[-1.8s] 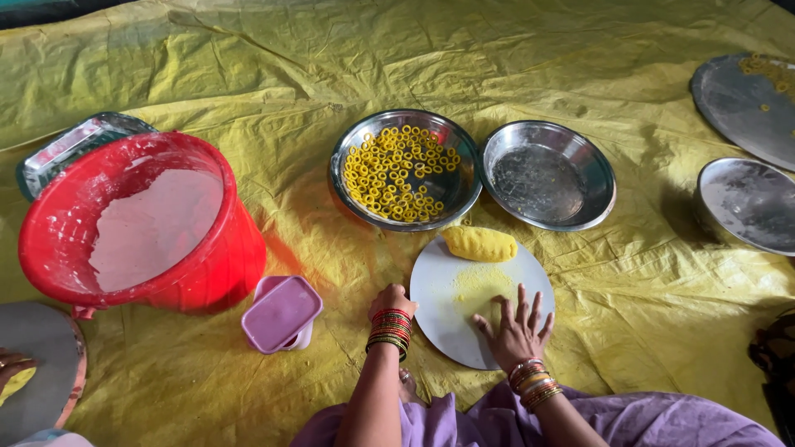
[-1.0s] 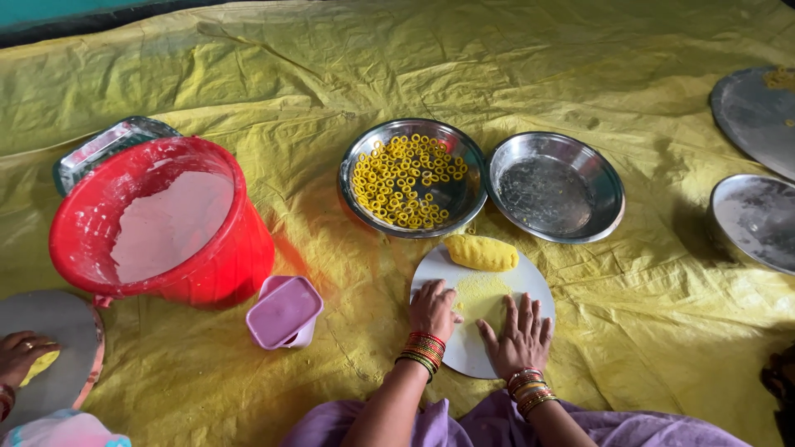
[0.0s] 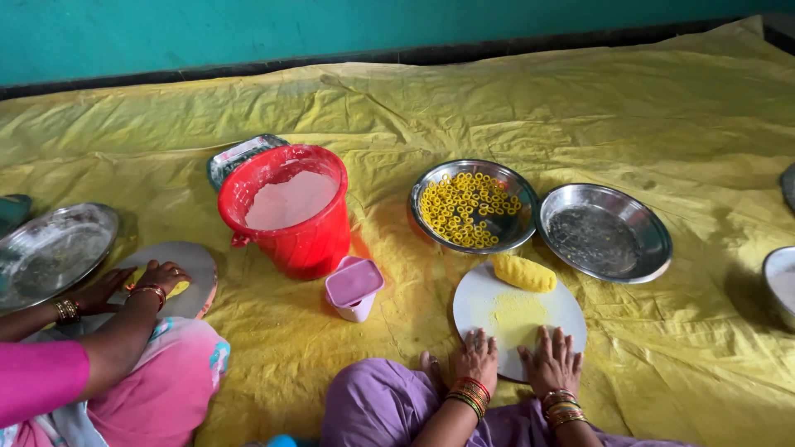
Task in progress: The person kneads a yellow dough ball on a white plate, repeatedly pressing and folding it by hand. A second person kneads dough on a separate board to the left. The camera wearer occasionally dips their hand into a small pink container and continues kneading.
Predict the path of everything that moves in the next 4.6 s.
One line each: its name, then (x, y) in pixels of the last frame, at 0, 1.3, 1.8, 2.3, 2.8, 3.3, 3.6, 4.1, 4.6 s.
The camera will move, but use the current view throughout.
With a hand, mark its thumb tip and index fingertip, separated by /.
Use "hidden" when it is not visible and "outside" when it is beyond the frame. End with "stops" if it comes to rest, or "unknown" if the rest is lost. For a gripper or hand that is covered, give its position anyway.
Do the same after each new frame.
left hand: (487, 359)/(493, 332) (534, 443)/(529, 437) (525, 392)/(506, 376) (480, 329)/(465, 328) (480, 327)/(467, 329) (473, 336)/(471, 346) stops
right hand: (517, 344)/(543, 320) (543, 383)/(546, 367) (529, 352)/(535, 342) (511, 315)/(512, 312) (513, 311)/(512, 308) (511, 317)/(513, 312) (505, 312)/(509, 307) (503, 314)/(505, 308) (516, 312)/(516, 307)

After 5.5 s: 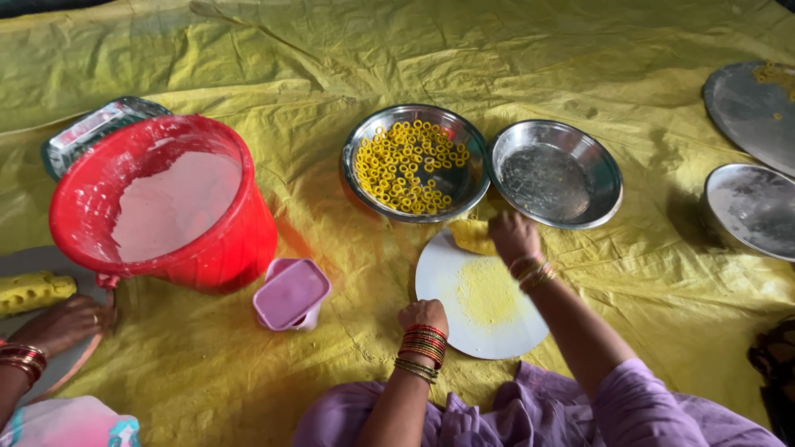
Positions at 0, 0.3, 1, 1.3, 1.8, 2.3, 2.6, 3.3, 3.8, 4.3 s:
yellow dough lump: (483, 237) (480, 247) (479, 287) (474, 289) (507, 273) (481, 276) (495, 263) (534, 271) (468, 335) (532, 288)
left hand: (433, 316)/(432, 325) (434, 316)/(432, 325) (429, 310)/(429, 320) (427, 314)/(426, 320) (429, 326)/(427, 325) (430, 318)/(422, 321) (430, 325)/(423, 323) (428, 326)/(423, 322) (425, 320)/(422, 325) (474, 335)/(461, 292)
right hand: (499, 229)/(498, 224) (488, 245)/(503, 236) (455, 322)/(472, 281) (457, 289)/(472, 257) (487, 284)/(503, 258) (468, 288)/(480, 264) (477, 273)/(495, 252) (513, 280)/(536, 257) (459, 349)/(472, 313) (521, 297)/(548, 264)

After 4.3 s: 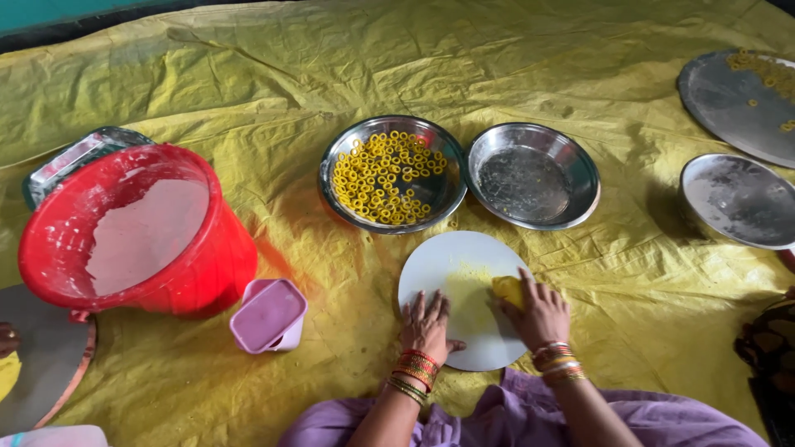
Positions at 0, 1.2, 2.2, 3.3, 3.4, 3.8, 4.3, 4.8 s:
yellow dough lump: (512, 292) (507, 288) (507, 287) (529, 280) (527, 282) (528, 270) (471, 315) (470, 305)
left hand: (459, 342)/(445, 299) (454, 305)/(423, 254) (441, 308)/(431, 275) (480, 281)/(466, 249) (462, 279)/(449, 250) (405, 333)/(406, 296) (406, 325)/(400, 323) (409, 324)/(407, 326)
right hand: (502, 301)/(529, 267) (493, 304)/(512, 270) (492, 300)/(520, 269) (519, 274)/(533, 275) (516, 275)/(534, 275) (501, 285)/(547, 247) (448, 331)/(459, 292) (425, 294)/(459, 254)

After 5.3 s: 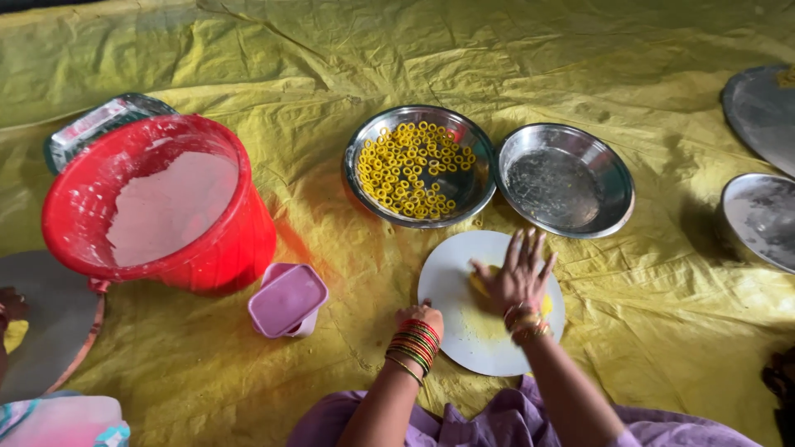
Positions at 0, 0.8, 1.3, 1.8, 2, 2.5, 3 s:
yellow dough lump: (507, 289) (504, 317) (517, 305) (514, 305) (512, 314) (517, 300) (565, 265)
left hand: (431, 328)/(427, 325) (432, 330)/(428, 301) (432, 326)/(430, 325) (432, 328)/(424, 279) (430, 318)/(426, 280) (425, 308)/(424, 279) (425, 299)/(428, 275)
right hand: (470, 262)/(518, 228) (493, 346)/(514, 299) (475, 305)/(510, 289) (481, 296)/(512, 283) (476, 315)/(515, 287) (493, 283)/(513, 291) (614, 255)/(577, 234)

